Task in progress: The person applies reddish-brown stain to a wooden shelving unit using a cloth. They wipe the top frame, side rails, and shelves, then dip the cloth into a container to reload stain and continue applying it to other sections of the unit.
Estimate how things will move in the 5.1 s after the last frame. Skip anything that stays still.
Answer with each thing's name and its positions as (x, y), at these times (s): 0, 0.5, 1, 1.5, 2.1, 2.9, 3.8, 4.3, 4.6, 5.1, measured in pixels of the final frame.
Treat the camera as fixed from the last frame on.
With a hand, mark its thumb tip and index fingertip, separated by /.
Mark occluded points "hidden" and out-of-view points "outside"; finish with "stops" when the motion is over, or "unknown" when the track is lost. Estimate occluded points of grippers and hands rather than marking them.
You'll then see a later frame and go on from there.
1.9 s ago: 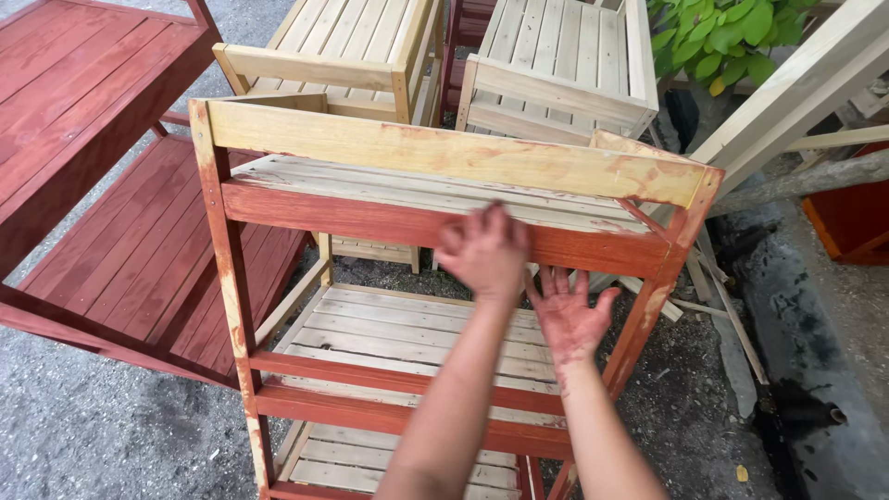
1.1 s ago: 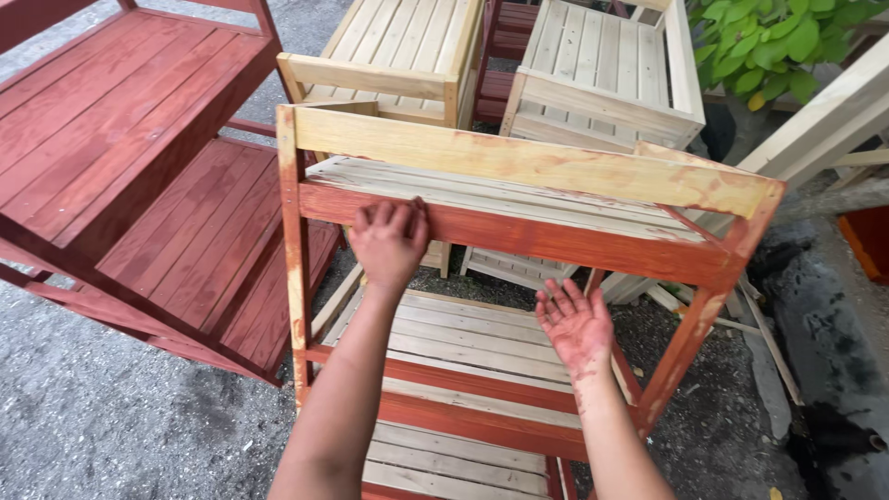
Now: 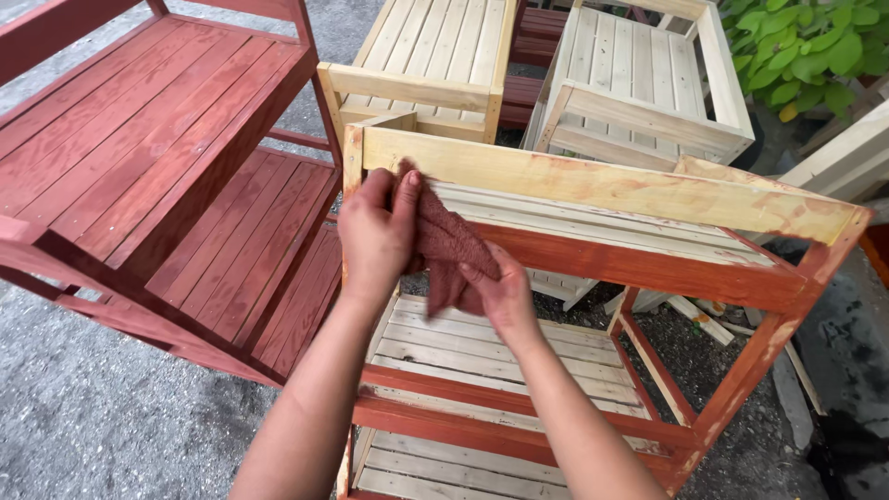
reddish-brown stained cloth: (444, 243) (470, 261) (480, 298) (421, 294) (377, 212) (500, 221) (678, 257) (740, 268) (674, 252) (554, 239)
left hand: (419, 179)/(399, 205) (444, 307)/(441, 252) (459, 356)/(478, 244) (412, 270)/(419, 230) (404, 191)/(385, 189) (500, 230)/(513, 223) (690, 270)/(689, 255) (778, 299)/(772, 262) (657, 262)/(659, 255) (549, 253)/(564, 219)
right hand: (454, 266)/(461, 238) (475, 260)/(481, 232) (479, 296)/(464, 269) (503, 241)/(499, 243) (653, 282)/(627, 256) (646, 288)/(627, 270) (797, 308)/(744, 279) (769, 295)/(740, 281) (781, 301)/(748, 278) (782, 306)/(748, 278)

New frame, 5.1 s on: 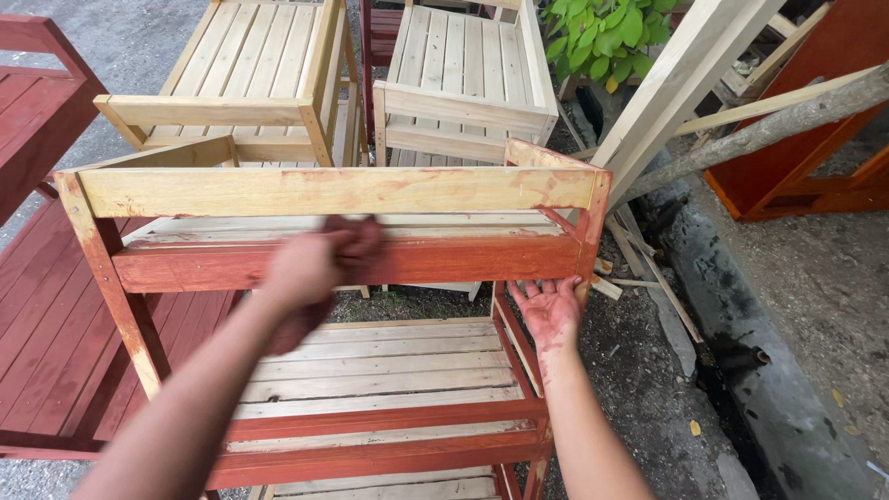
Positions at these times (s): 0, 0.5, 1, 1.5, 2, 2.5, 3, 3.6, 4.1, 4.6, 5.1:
reddish-brown stained cloth: (347, 253) (562, 254) (305, 252) (165, 272) (487, 271) (509, 258) (124, 259) (109, 177) (99, 163) (72, 215) (91, 164)
left hand: (341, 267)/(356, 231) (554, 256)/(558, 237) (275, 289)/(287, 241) (227, 291)/(184, 272) (498, 304)/(508, 285) (512, 296)/(522, 268) (153, 271)/(132, 263) (153, 201)/(117, 164) (127, 203)/(116, 153) (119, 237)/(89, 207) (132, 191)/(109, 165)
right hand: (582, 276)/(556, 254) (580, 268)/(553, 255) (590, 271)/(563, 254) (578, 289)/(540, 269) (567, 295)/(527, 281) (585, 310)/(542, 291) (479, 291)/(438, 288) (284, 158)/(309, 135) (285, 181)/(313, 159) (290, 183)/(316, 160) (294, 183)/(318, 158)

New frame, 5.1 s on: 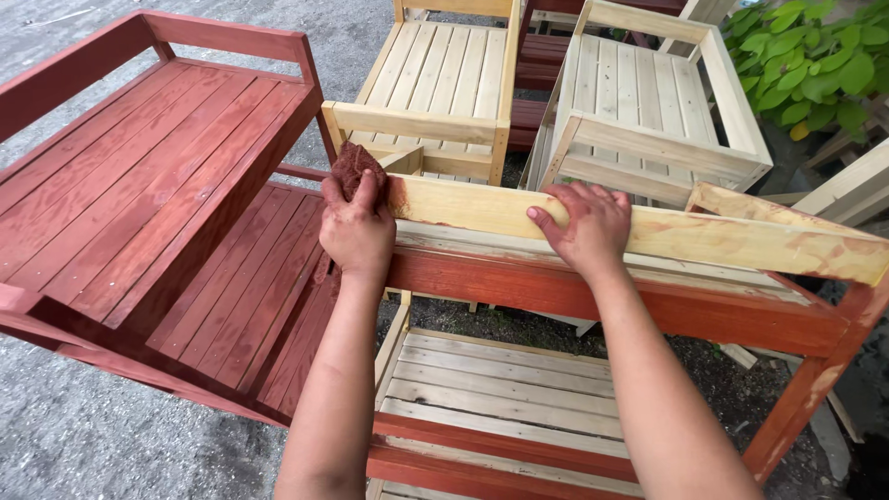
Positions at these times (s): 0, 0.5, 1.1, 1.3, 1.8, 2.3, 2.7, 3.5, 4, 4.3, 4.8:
reddish-brown stained cloth: (354, 174) (348, 197) (359, 239) (372, 178) (577, 233) (463, 194) (433, 218) (427, 205) (544, 222) (751, 247) (704, 224)
left hand: (377, 201)/(368, 176) (371, 219)/(361, 190) (370, 244)/(366, 219) (390, 182)/(371, 162) (637, 230)/(625, 191) (470, 233)/(466, 186) (473, 213)/(434, 189) (443, 215)/(432, 177) (577, 239)/(574, 195) (793, 271)/(817, 240) (694, 271)/(724, 244)
right hand: (527, 213)/(549, 190) (527, 211)/(550, 192) (533, 217)/(545, 187) (650, 210)/(668, 186) (700, 226)/(702, 211) (707, 226)/(712, 210) (698, 223)/(702, 210) (713, 218)/(707, 211) (819, 281)/outside (780, 302)/(870, 276) (798, 294)/(876, 300)

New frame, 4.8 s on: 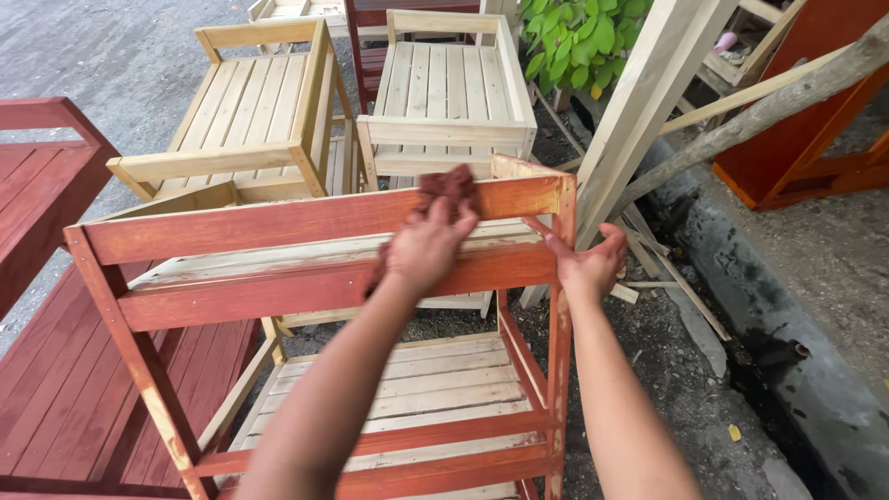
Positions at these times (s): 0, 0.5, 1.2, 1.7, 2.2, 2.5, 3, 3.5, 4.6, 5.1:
reddish-brown stained cloth: (442, 197) (302, 192) (556, 178) (579, 172) (535, 182) (367, 210) (135, 221) (497, 176) (546, 187) (520, 132)
left hand: (446, 240)/(464, 211) (323, 196)/(318, 175) (579, 220)/(581, 169) (562, 222)/(587, 210) (547, 210)/(568, 190) (378, 222)/(381, 196) (136, 231)/(108, 211) (518, 185)/(523, 156) (582, 215)/(594, 194) (547, 147)/(561, 110)
right hand: (548, 237)/(601, 227) (546, 235)/(593, 233) (545, 236)/(589, 220) (544, 242)/(590, 225) (555, 237)/(603, 223) (553, 237)/(604, 225) (551, 240)/(606, 214) (545, 236)/(585, 221) (541, 242)/(574, 234) (538, 240)/(577, 233)

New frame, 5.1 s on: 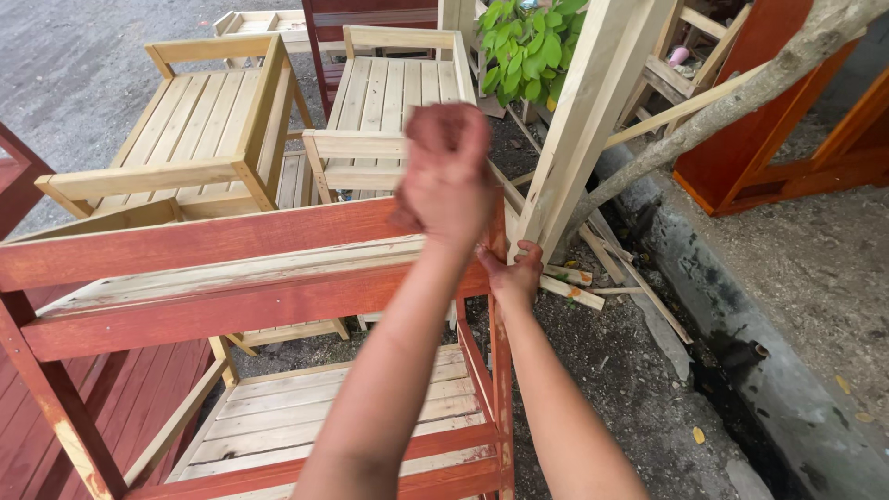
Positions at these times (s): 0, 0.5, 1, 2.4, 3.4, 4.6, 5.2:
reddish-brown stained cloth: (438, 146) (432, 193) (187, 221) outside (475, 294) outside hidden
left hand: (467, 160)/(475, 124) (468, 219)/(477, 190) (219, 221)/(207, 194) outside (514, 302)/(495, 277) outside unknown
right hand: (481, 254)/(521, 246) (493, 250)/(540, 244) (509, 246)/(554, 248) (152, 396)/(159, 382) (509, 406)/(513, 398) outside unknown

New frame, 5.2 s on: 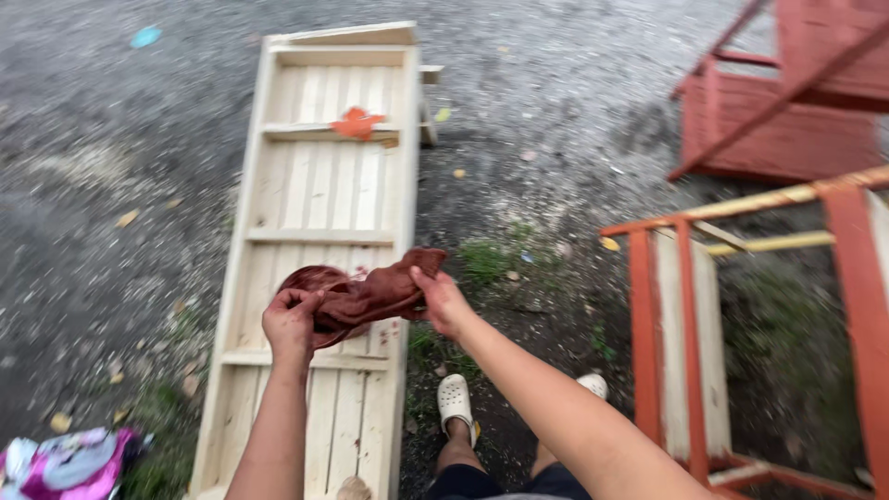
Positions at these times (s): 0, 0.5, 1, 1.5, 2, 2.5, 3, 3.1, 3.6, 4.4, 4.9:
reddish-brown stained cloth: (368, 294) (321, 303) (348, 309) (352, 308) (332, 315) (348, 318) (338, 307) (339, 309) (332, 314) (340, 315) (333, 325)
left hand: (317, 292)/(311, 298) (288, 309)/(292, 303) (343, 314)/(348, 291) (355, 296)/(357, 288) (327, 320)/(314, 309) (327, 295)/(332, 295) (327, 299)/(313, 287) (332, 293)/(324, 290) (320, 294)/(315, 299) (339, 299)/(356, 289) (354, 290)/(367, 293)
right hand: (410, 261)/(401, 263) (344, 300)/(338, 291) (351, 316)/(352, 304) (353, 303)/(351, 299) (337, 290)/(327, 303) (348, 278)/(336, 287) (336, 268)/(330, 301) (334, 277)/(329, 299) (340, 287)/(338, 293) (316, 312)/(315, 302) (308, 338)/(307, 320)

